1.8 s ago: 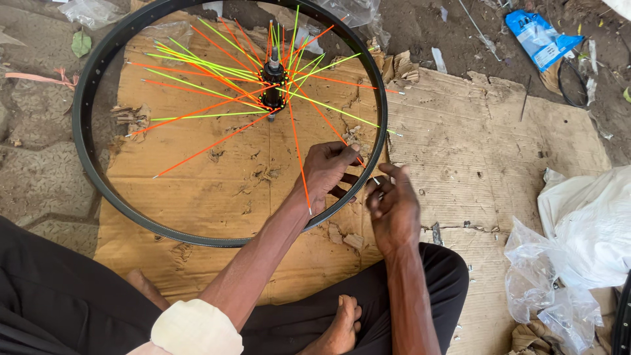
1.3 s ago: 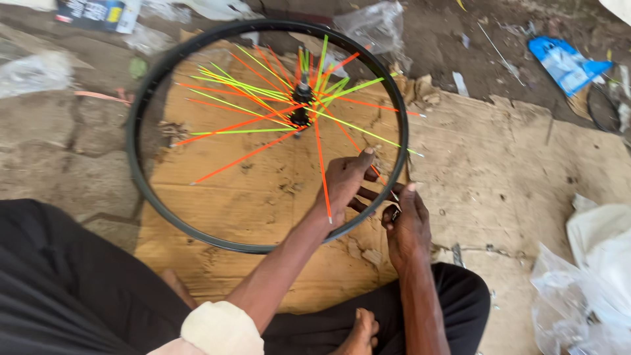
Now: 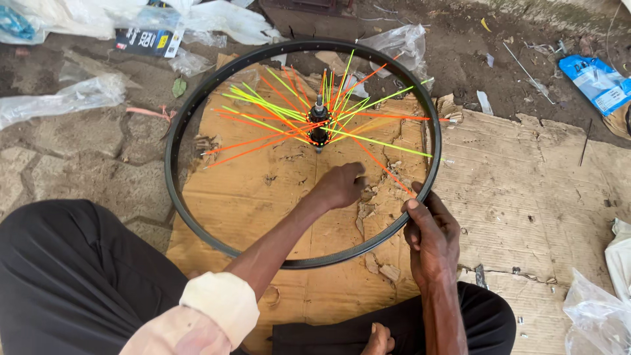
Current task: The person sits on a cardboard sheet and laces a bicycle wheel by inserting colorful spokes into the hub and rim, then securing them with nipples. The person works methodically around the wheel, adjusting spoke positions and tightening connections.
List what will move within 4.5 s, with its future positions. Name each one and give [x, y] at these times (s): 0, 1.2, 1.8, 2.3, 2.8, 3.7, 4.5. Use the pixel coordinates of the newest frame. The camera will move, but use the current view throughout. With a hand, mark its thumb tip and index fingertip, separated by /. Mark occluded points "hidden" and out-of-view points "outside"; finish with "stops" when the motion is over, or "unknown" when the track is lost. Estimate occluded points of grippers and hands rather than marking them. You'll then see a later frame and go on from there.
black bicycle wheel with neon spokes: [304, 153] [303, 156] [304, 152] [298, 171] [294, 174] [295, 170] [285, 162]
neon green spoke: hidden hidden [321, 184] [308, 201] [323, 209] [352, 183] [347, 169]
left hand: [361, 182]/[358, 173] [293, 131]/[297, 118] [309, 104]/[329, 119] [285, 118]/[306, 129] [321, 151]/[312, 155] [368, 184]/[332, 184] [400, 202]/[405, 192]
right hand: [410, 204]/[413, 184] [409, 210]/[412, 191] [413, 207]/[415, 187] [432, 189]/[428, 179] [426, 181]/[423, 171] [428, 176]/[424, 167] [444, 188]/[433, 175]

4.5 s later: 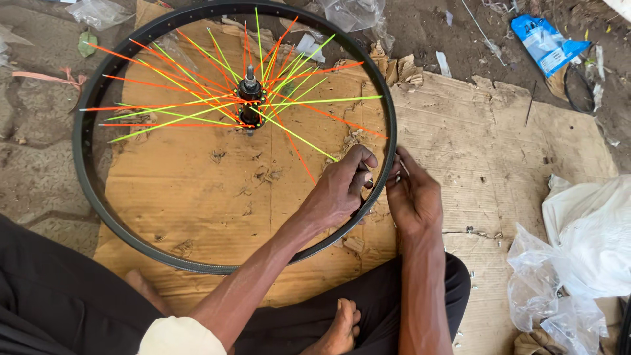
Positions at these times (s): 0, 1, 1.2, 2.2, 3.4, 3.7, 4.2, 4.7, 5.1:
neon green spoke: [308, 144] [310, 143] [313, 144] [314, 147] [315, 145] [323, 145] [322, 124] stops
orange spoke: [298, 155] [298, 155] [298, 155] [298, 155] [298, 155] [307, 160] [329, 147] [325, 143] [325, 143]
left hand: [365, 179]/[370, 168] [362, 171]/[365, 160] [360, 176]/[365, 163] [367, 180]/[370, 161] [368, 186]/[371, 156] [339, 194]/[322, 184] [362, 163]/[352, 170] [355, 165]/[346, 168] [355, 165]/[346, 166]
right hand: [407, 162]/[397, 148] [389, 184]/[390, 176] [383, 187]/[386, 181] [378, 190]/[381, 184] [376, 191]/[380, 182] [381, 187]/[385, 178] [400, 187]/[399, 180] [396, 188]/[393, 182] [376, 196]/[381, 190]

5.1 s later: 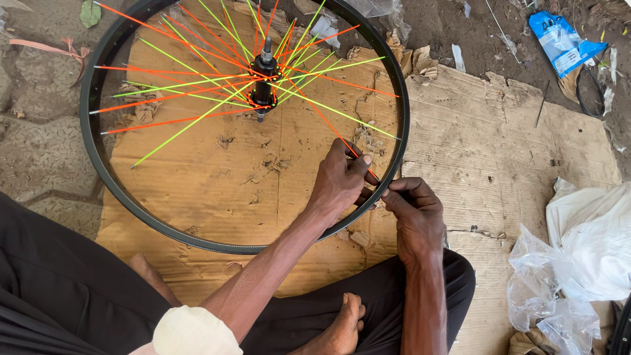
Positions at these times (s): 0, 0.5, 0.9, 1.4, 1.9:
left hand: [368, 158]/[358, 159] [371, 157]/[360, 161] [371, 158]/[360, 162] [378, 166]/[385, 158] [383, 177]/[393, 143]

